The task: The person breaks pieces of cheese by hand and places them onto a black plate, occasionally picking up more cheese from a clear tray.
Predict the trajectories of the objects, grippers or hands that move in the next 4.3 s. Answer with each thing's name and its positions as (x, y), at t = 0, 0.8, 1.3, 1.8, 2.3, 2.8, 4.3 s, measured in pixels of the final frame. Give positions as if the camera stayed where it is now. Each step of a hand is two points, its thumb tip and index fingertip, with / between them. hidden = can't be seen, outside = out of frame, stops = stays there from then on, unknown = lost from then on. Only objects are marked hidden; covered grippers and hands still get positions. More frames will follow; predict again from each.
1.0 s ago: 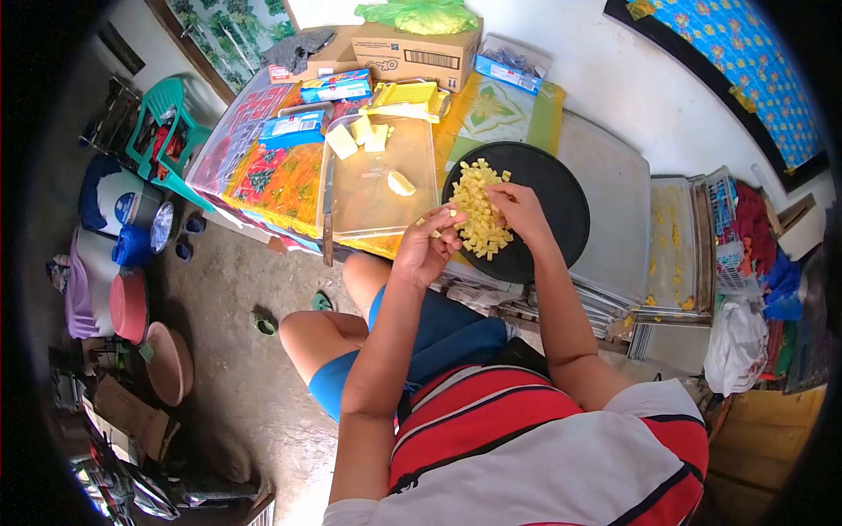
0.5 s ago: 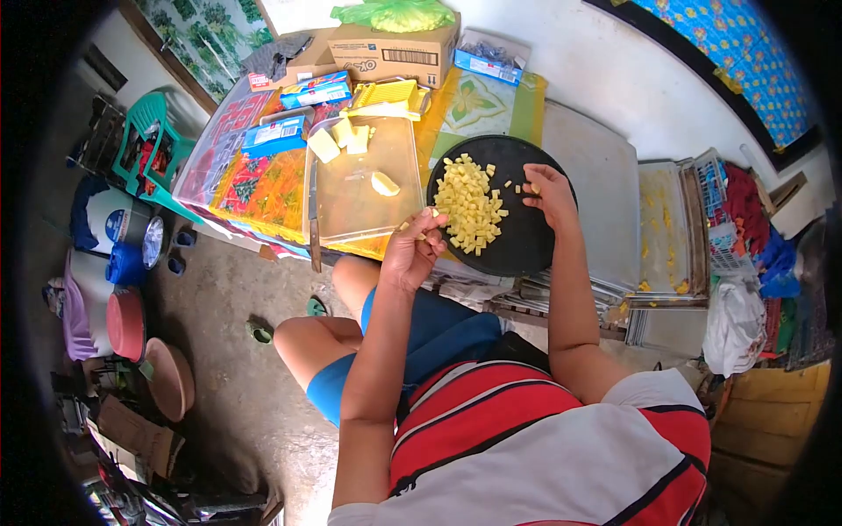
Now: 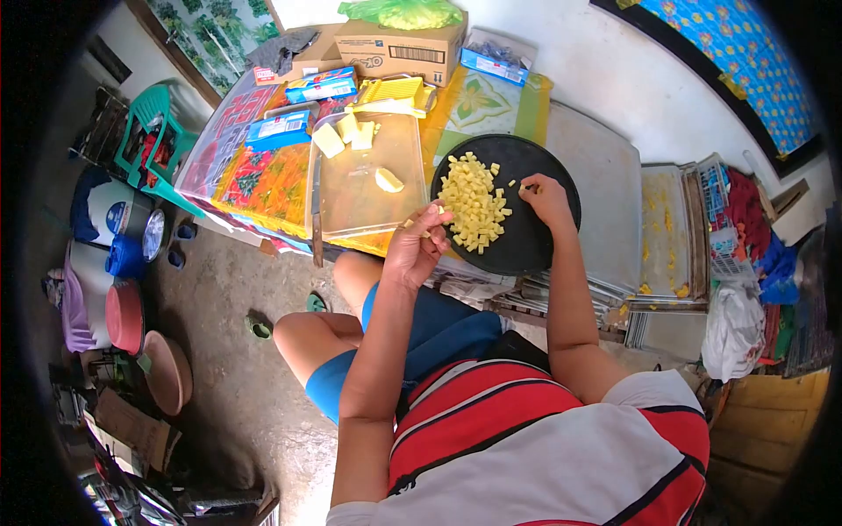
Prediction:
small yellow cheese bits: (424, 231) (370, 240) (350, 248) (347, 251) (368, 261) (364, 264) (357, 265)
pale yellow cheese chunk: (531, 189) (449, 211) (418, 221) (387, 226) (391, 230) (390, 232) (402, 228)
left hand: (432, 207)/(440, 206) (393, 213)/(403, 210) (374, 227)/(382, 222) (372, 230)/(380, 237) (371, 235)/(382, 233) (372, 237)/(385, 240) (392, 244)/(392, 236)
right hand: (522, 193)/(526, 182) (419, 223)/(412, 203) (396, 231)/(384, 212) (394, 233)/(382, 215) (394, 241)/(383, 219) (395, 242)/(382, 220) (405, 238)/(402, 226)

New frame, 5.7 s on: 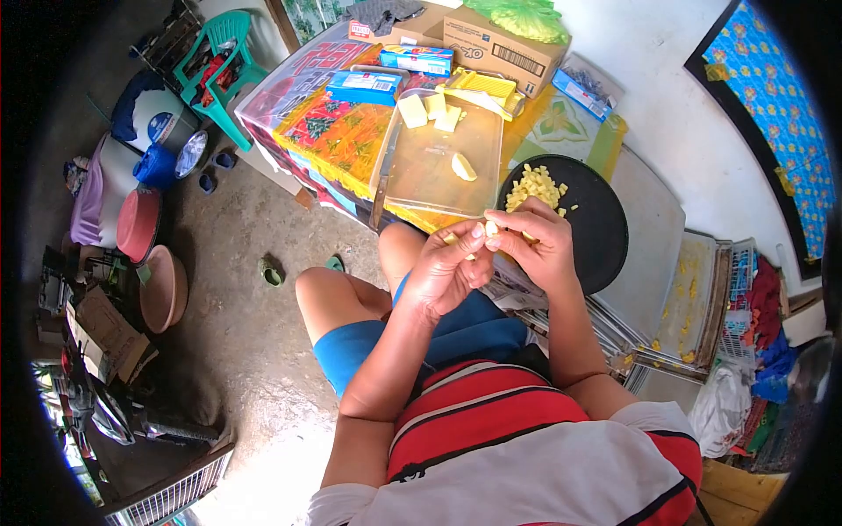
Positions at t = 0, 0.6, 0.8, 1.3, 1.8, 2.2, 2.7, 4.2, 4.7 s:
small yellow cheese bits: (451, 239) (459, 228) (467, 224) (485, 222) (500, 209) (510, 208) (531, 201) (529, 201) (523, 200)
pale yellow cheese chunk: (492, 227) hidden hidden hidden (551, 194) (554, 196) (567, 199) stops
left hand: (478, 227)/(491, 228) (492, 217)/(494, 232) (500, 216)/(502, 224) (507, 220)/(509, 216) (535, 208)/(527, 204) (541, 208)/(539, 202) (551, 205)/(545, 204) (550, 206)/(545, 202) (547, 196)/(545, 196)
right hand: (491, 238)/(491, 211) (503, 234)/(501, 211) (509, 232)/(508, 213) (567, 205)/(570, 188) (553, 200)/(549, 179) (559, 198)/(553, 184) (567, 203)/(566, 189) (576, 201)/(572, 193) (578, 198)/(569, 185)

